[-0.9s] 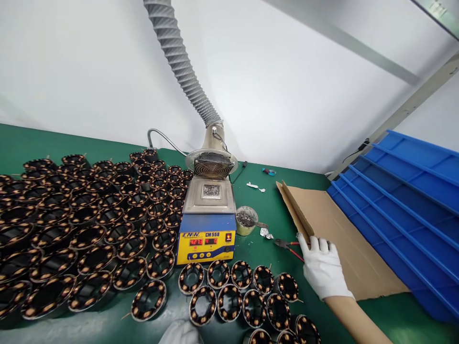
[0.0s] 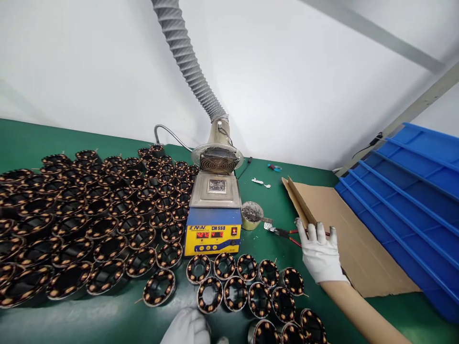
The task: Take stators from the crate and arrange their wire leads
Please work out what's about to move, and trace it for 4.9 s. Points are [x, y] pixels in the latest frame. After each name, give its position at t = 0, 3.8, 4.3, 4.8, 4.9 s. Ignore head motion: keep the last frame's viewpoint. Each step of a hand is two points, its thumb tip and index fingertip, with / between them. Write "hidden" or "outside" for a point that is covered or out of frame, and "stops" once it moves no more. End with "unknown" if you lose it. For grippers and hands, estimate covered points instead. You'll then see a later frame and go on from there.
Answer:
copper-wound stator: [209, 295] [209, 295] [209, 295] outside outside
copper-wound stator: [235, 293] [235, 293] [235, 293] outside outside
right hand: [309, 237]/[299, 220] [269, 229]/[270, 226] [278, 321]/[264, 300] outside outside

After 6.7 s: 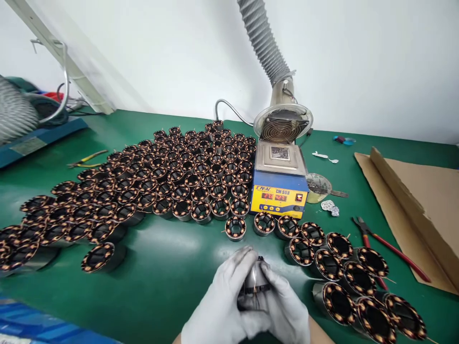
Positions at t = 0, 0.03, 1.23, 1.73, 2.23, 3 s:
copper-wound stator: [254, 282] [253, 283] [252, 288] [253, 294] [247, 295] [241, 296]
left hand: [252, 308]/[252, 254] [251, 309]/[252, 253] [228, 242]/[231, 241] [235, 253]/[237, 258] [206, 250]/[210, 244] [235, 268]/[231, 263]
right hand: [262, 267]/[248, 264] [262, 268]/[249, 264] [263, 278]/[242, 271] [264, 281]/[243, 289] [231, 310]/[240, 275] [227, 305]/[236, 289]

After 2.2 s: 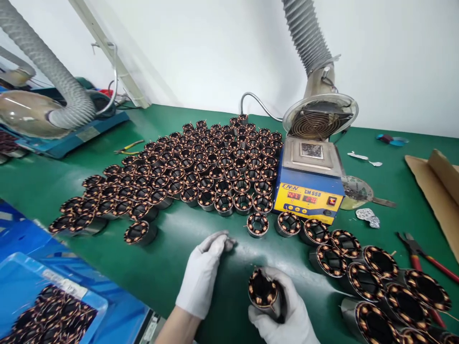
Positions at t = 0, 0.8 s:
left hand: [229, 241]/[232, 236] [257, 264]/[252, 259]
right hand: [250, 304]/[260, 271] [245, 298]/[255, 284]

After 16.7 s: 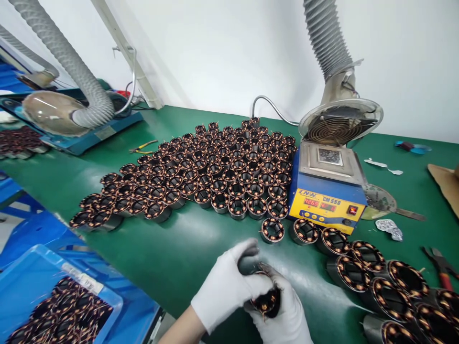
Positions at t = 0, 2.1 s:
flat metal scraper: [407, 213] [343, 145]
right hand: [247, 299]/[263, 274] [341, 132]/[346, 127]

